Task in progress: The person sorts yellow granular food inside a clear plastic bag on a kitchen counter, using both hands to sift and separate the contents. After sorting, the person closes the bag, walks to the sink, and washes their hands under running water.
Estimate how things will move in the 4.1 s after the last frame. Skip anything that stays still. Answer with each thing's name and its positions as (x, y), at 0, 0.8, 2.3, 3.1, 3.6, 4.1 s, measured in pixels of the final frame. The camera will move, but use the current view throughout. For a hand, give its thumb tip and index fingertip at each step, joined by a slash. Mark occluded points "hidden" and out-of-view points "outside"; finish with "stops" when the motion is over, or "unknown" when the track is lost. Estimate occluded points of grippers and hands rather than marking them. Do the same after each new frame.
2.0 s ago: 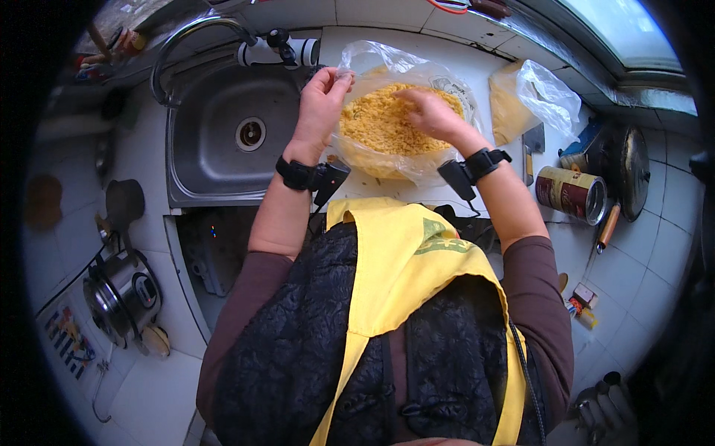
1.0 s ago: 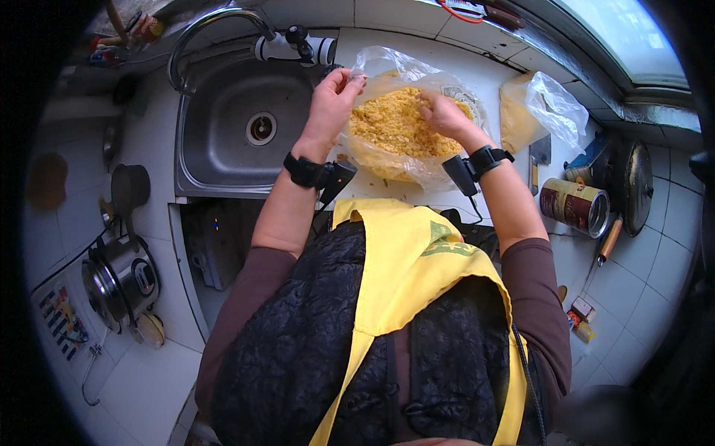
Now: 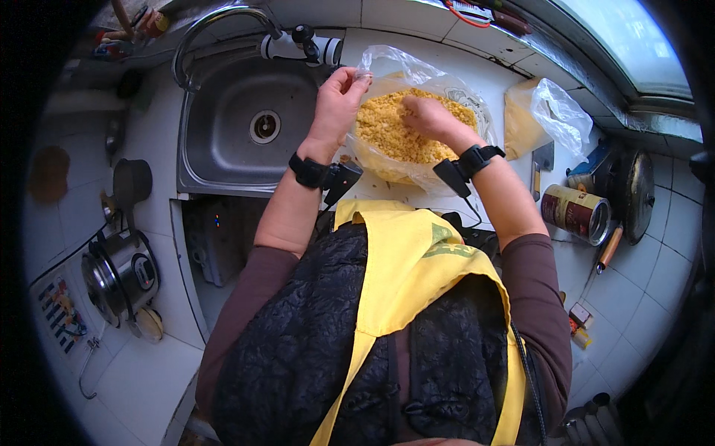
right hand: (402, 118)/(403, 109) (416, 108)/(410, 100) (443, 126)/(437, 113) (430, 104)/(435, 98) (419, 126)/(415, 118) (387, 107)/(400, 95)

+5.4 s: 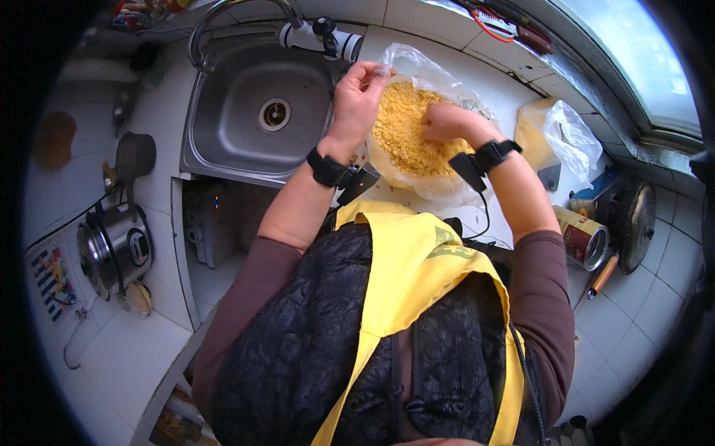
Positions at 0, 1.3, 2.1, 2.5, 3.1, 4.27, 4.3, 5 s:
large clear plastic bag of yellow granules: (422, 128) (425, 122) (451, 154) (440, 151) (430, 149) (441, 155) (440, 154) (435, 147)
left hand: (386, 72)/(389, 73) (444, 202)/(449, 174) (470, 163)/(476, 162) (408, 190)/(420, 187) (385, 203)/(393, 197) (404, 222)/(407, 219) (405, 222)/(407, 219) (393, 210)/(399, 204)
right hand: (422, 134)/(427, 129) (440, 106)/(436, 106) (463, 179)/(460, 185) (435, 186)/(424, 171) (422, 180)/(409, 168) (435, 153)/(431, 144) (435, 153)/(430, 142) (435, 163)/(422, 154)

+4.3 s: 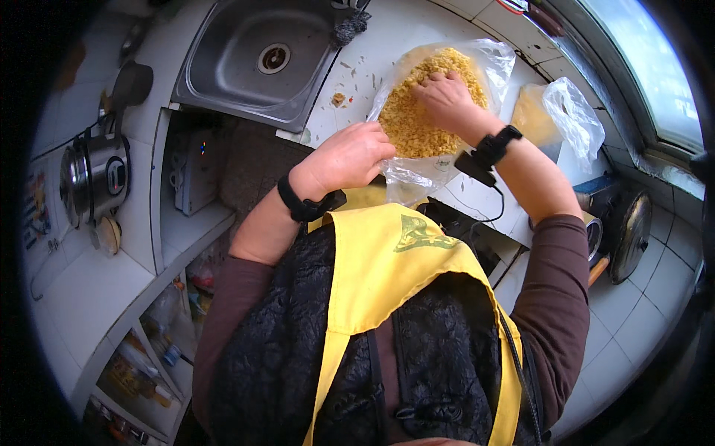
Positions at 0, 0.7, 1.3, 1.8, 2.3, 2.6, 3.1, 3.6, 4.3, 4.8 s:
left hand: (381, 162)/(385, 159) (371, 148)/(379, 143) (377, 139)/(384, 133) (456, 76)/(442, 61) (452, 77)/(437, 64) (454, 103)/(442, 97) (440, 60)/(444, 73) (451, 96)/(456, 97) (452, 53)/(461, 78) (493, 97)/(467, 78)
right hand: (427, 108)/(424, 97) (426, 118)/(414, 108) (411, 131)/(411, 115) (470, 67)/(433, 65) (475, 90)/(429, 67) (480, 88)/(437, 77) (457, 82)/(412, 67) (470, 71)/(441, 62) (487, 91)/(446, 77) (491, 75)/(463, 63)

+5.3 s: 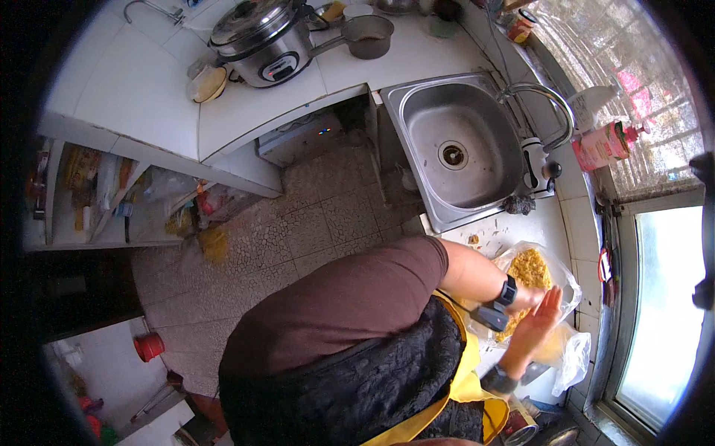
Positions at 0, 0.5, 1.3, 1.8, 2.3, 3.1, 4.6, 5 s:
large clear plastic bag of yellow granules: (530, 290) (530, 290) (530, 290) (530, 290) (530, 290) (530, 290) (555, 294) (567, 269)
left hand: (551, 288)/(538, 296) (552, 307)/(542, 315) (528, 300)/(522, 304) (516, 296)/(512, 299) (541, 274)/(531, 286) (554, 272)/(546, 293) (565, 245)/(563, 245) (577, 219)/(579, 216)
right hand: (558, 314)/(556, 293) (520, 304)/(523, 302) (517, 297)/(518, 292) (519, 301)/(526, 306) (533, 289)/(531, 274) (542, 287)/(546, 276) (620, 333)/(620, 321) (602, 319)/(601, 310)

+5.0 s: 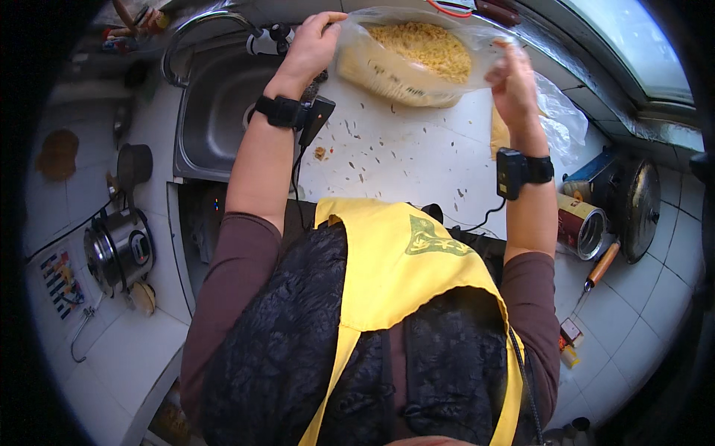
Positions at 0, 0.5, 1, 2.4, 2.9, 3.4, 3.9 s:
large clear plastic bag of yellow granules: (410, 58) (427, 62) stops
small brownish clump of food debris: (321, 153) (321, 153) (321, 153) (363, 175) (411, 338) (388, 345) (375, 386)
left hand: (337, 25)/(341, 18) (308, 121)/(309, 113) (319, 160)/(321, 139) (309, 155)/(317, 153) (339, 167)/(347, 156) (347, 149)/(348, 147) (373, 235)/(375, 233)
right hand: (514, 48)/(499, 41) (471, 131)/(476, 118) (399, 144)/(398, 144) (370, 177)/(372, 172) (410, 338)/(415, 331) (387, 344)/(392, 340) (374, 382)/(377, 381)

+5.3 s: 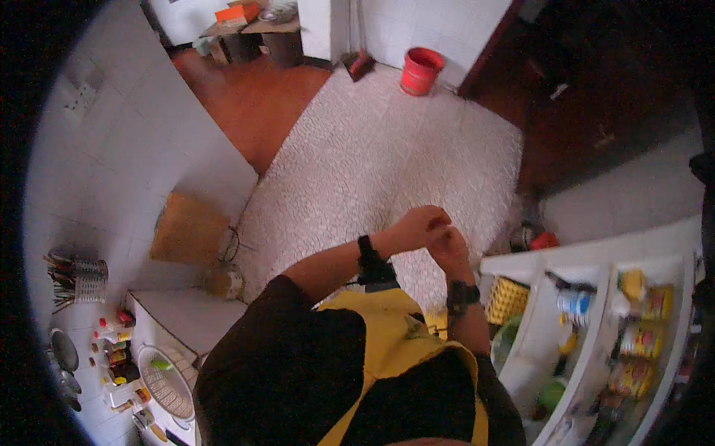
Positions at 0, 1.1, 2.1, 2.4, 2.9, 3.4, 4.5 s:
left hand: (446, 229)/(447, 222) (430, 18)/(430, 21) (384, 16)/(384, 21) (364, 39)/(364, 44) (354, 180)/(345, 181) (340, 369)/(328, 361) outside
right hand: (445, 222)/(436, 217) (486, 29)/(484, 30) (433, 31)/(432, 25) (378, 22)/(383, 22) (284, 111)/(283, 115) (187, 320)/(220, 353) outside

